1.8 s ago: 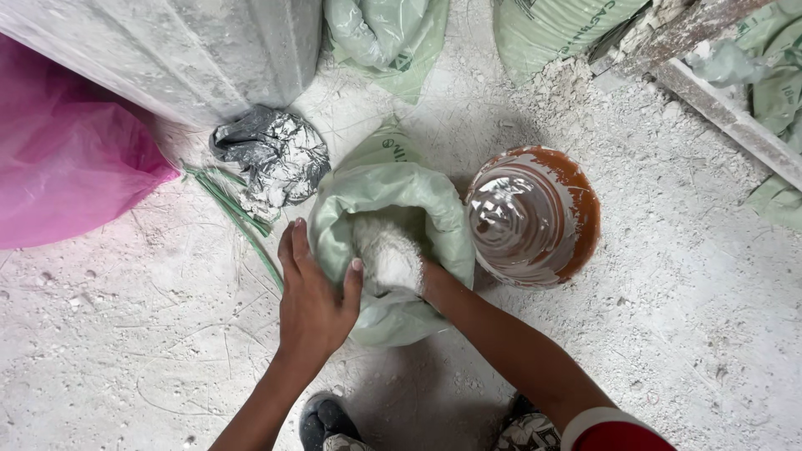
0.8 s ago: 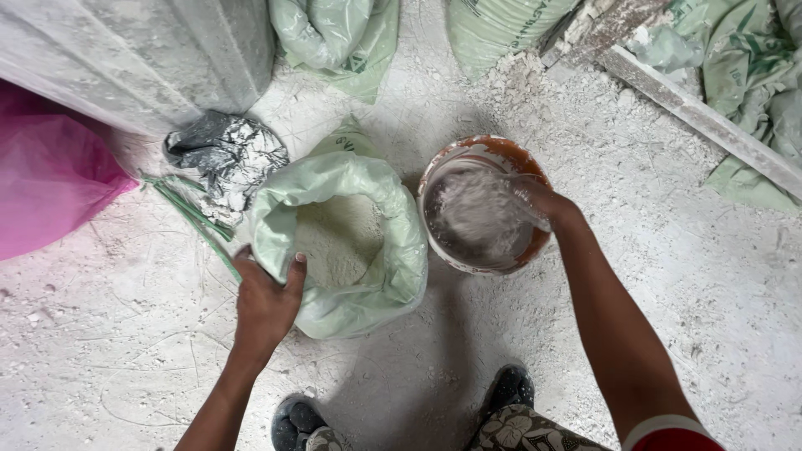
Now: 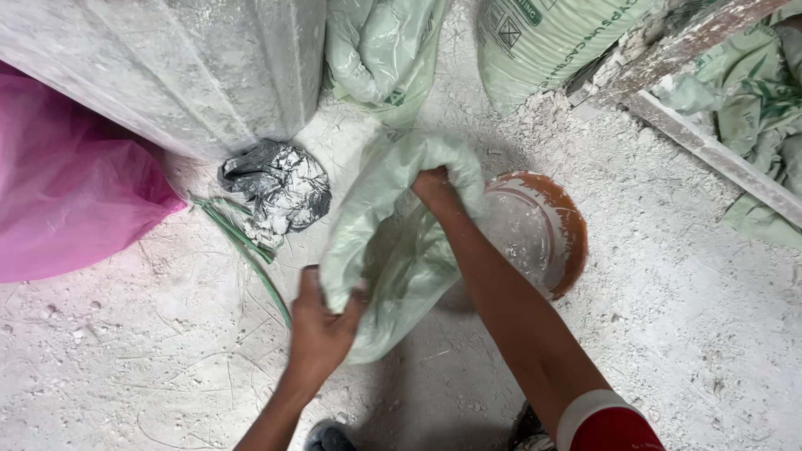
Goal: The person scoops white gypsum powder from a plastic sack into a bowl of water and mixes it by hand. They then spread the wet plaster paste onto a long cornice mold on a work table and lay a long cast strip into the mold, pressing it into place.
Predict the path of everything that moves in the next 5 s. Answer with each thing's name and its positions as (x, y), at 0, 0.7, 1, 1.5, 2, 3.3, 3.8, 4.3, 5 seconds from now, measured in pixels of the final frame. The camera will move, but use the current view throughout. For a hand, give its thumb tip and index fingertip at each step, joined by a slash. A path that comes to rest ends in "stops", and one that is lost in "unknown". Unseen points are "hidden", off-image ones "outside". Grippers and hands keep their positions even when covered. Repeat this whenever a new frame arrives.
open green plastic sack of gypsum: (399, 244) (391, 247) (396, 254) (390, 253) (390, 256) (389, 261) (389, 266) (390, 270) (398, 270)
left hand: (364, 292)/(345, 277) (350, 264)/(338, 263) (357, 279)/(340, 278) (345, 270)/(325, 278) (347, 272)/(328, 277) (346, 286)/(331, 274) (339, 279)/(315, 274) (337, 264)/(291, 241) (345, 269)/(346, 272)
right hand: (399, 155)/(406, 142) (351, 292)/(349, 279) (375, 266)/(362, 273) (496, 226)/(468, 231) (546, 207)/(537, 217) (334, 282)/(332, 271) (365, 268)/(347, 272) (528, 208)/(505, 207) (374, 245)/(377, 231)

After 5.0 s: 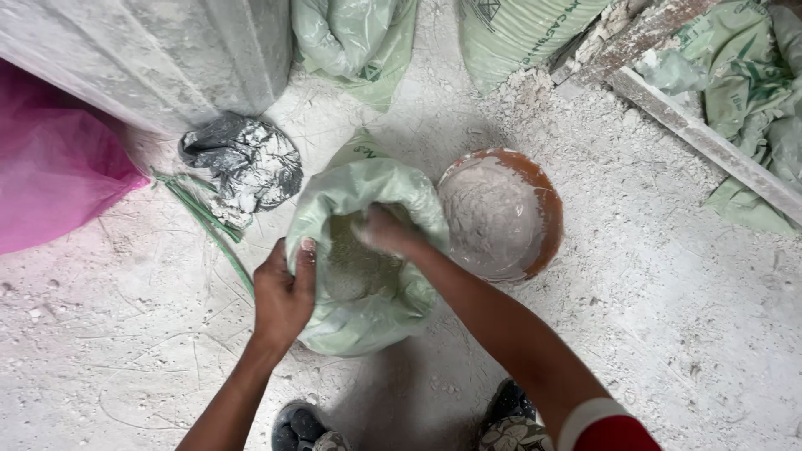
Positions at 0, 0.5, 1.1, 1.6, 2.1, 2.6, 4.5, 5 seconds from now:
open green plastic sack of gypsum: (367, 248) (370, 221) (358, 209) (368, 223) (375, 226) (383, 240) (371, 245) (377, 248)
left hand: (310, 246)/(313, 249) (321, 239)/(327, 227) (306, 215)/(313, 212) (304, 231)/(304, 235) (315, 238)/(287, 218) (351, 272)/(336, 234) (310, 256)/(286, 229) (317, 261)/(296, 233)
right hand: (352, 226)/(357, 212) (369, 131)/(376, 120) (336, 265)/(334, 258) (406, 240)/(381, 245) (509, 191)/(496, 204) (356, 248)/(356, 237) (481, 206)/(468, 210) (439, 219)/(441, 222)

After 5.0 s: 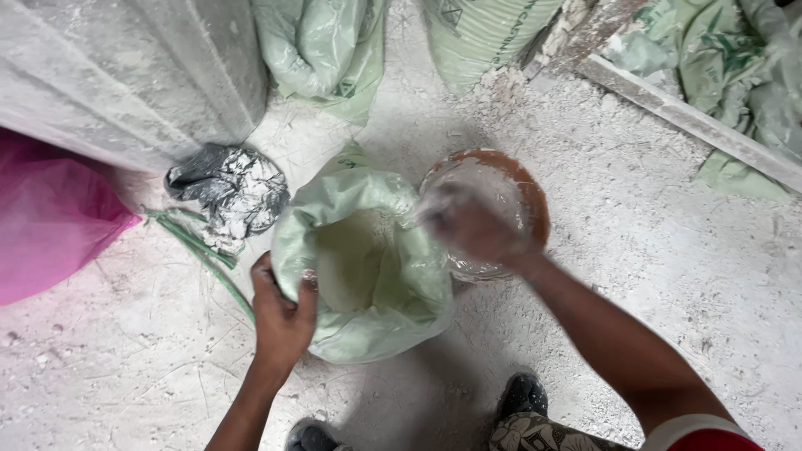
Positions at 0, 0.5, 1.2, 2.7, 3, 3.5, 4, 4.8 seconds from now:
open green plastic sack of gypsum: (361, 259) (377, 271) (382, 284) (259, 191) stops
orange plastic bowl: (484, 215) (484, 215) (484, 215) (484, 215) (484, 215) (484, 215) (484, 219) outside
left hand: (308, 279)/(285, 254) (325, 305)/(306, 270) (323, 307)/(297, 277) (369, 300)/(377, 273) (367, 276)/(358, 232) (425, 281)/(409, 261) (441, 260)/(433, 269) (624, 417)/(572, 438)
right hand: (425, 224)/(428, 227) (332, 308)/(336, 310) (338, 324)/(340, 330) (478, 197)/(477, 196) (498, 194)/(501, 203) (484, 229)/(480, 230) (499, 199)/(514, 204) outside

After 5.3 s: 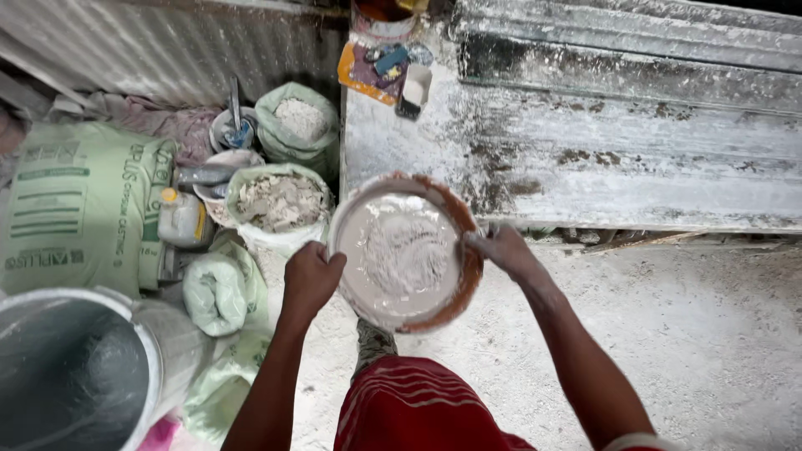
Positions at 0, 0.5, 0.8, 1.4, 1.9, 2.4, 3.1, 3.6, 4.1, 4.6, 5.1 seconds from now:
open green plastic sack of gypsum: (228, 391) (228, 391) (228, 391) (228, 391) (228, 391) (228, 391) (228, 391) (228, 391) (228, 391) (236, 384) (284, 365)
orange plastic bowl: (405, 253) (390, 144) (387, 143) (381, 131) stops
left hand: (340, 258)/(324, 268) (337, 151)/(325, 161) (334, 156)/(322, 159) (311, 201)/(316, 210) (306, 188)/(305, 191) (311, 199)/(309, 198) (330, 187)/(329, 187) (320, 291)/(310, 286) outside (205, 416)/(191, 433) (260, 418)/(260, 415)
right hand: (467, 240)/(470, 249) (441, 146)/(449, 157) (443, 143)/(447, 158) (432, 252)/(424, 249) (464, 214)/(468, 224) (385, 169)/(383, 172) (417, 146)/(413, 134) (433, 206)/(425, 199) (368, 345)/(361, 342) (223, 402)/(225, 399) (262, 374)/(267, 368)

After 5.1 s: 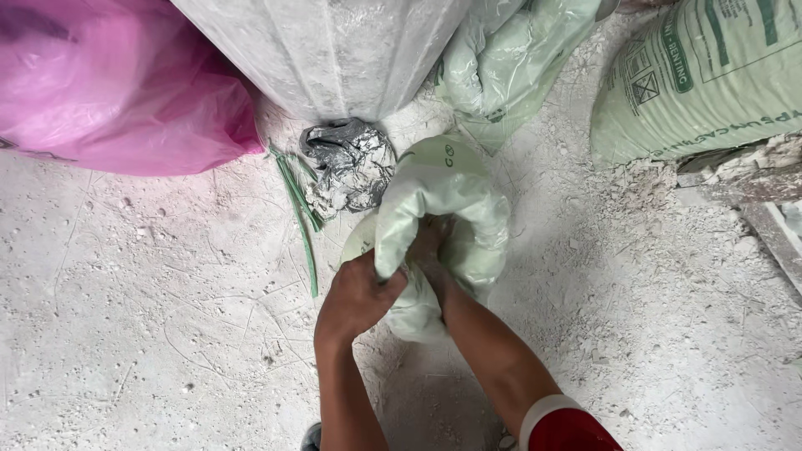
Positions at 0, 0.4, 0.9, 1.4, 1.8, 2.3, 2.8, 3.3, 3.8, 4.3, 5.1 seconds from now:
open green plastic sack of gypsum: (436, 236) (436, 235) (444, 251) (416, 224) (416, 224) (416, 224) (416, 224) hidden hidden hidden hidden
left hand: (403, 276)/(395, 269) (400, 268)/(396, 245) (400, 290)/(397, 270) (363, 267)/(343, 253) outside unknown
right hand: (403, 216)/(409, 215) (389, 240)/(391, 240) (398, 266)/(389, 278) (483, 245)/(444, 253) unknown

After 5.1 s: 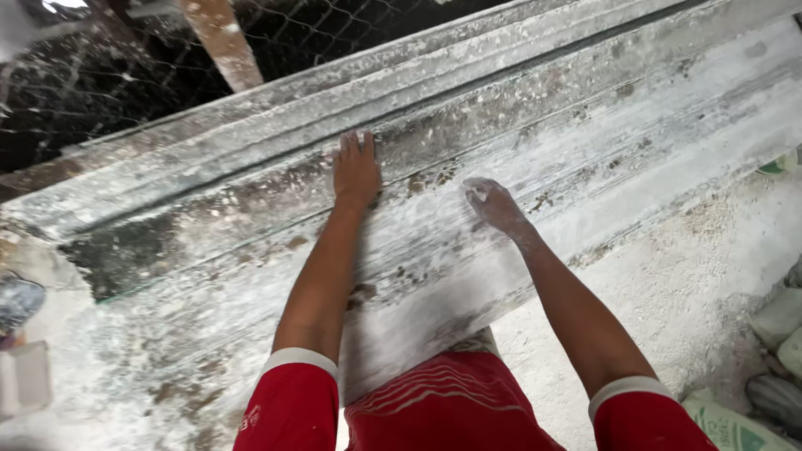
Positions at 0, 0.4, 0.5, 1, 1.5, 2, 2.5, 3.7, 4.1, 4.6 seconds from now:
long gray cornice mold: (439, 135) (439, 135) (439, 135) (453, 135) (465, 142) (474, 147) (488, 187) (507, 260) (513, 262) (517, 262)
left hand: (373, 162)/(364, 132) (380, 153)/(353, 136) (371, 153)/(347, 136) (367, 163)/(341, 154) (364, 170)/(351, 163) (365, 176)/(363, 168) (364, 226)/(361, 217) (403, 294)/(393, 285) (409, 281)/(395, 277) (384, 153)/(364, 127)
right hand: (469, 194)/(469, 182) (527, 132)/(526, 117) (528, 117)/(528, 106) (521, 101)/(522, 83) (566, 86)/(565, 72) (574, 88)/(567, 76) (580, 130)/(574, 120) (598, 194)/(587, 175) (594, 183)/(588, 169) (537, 106)/(539, 88)

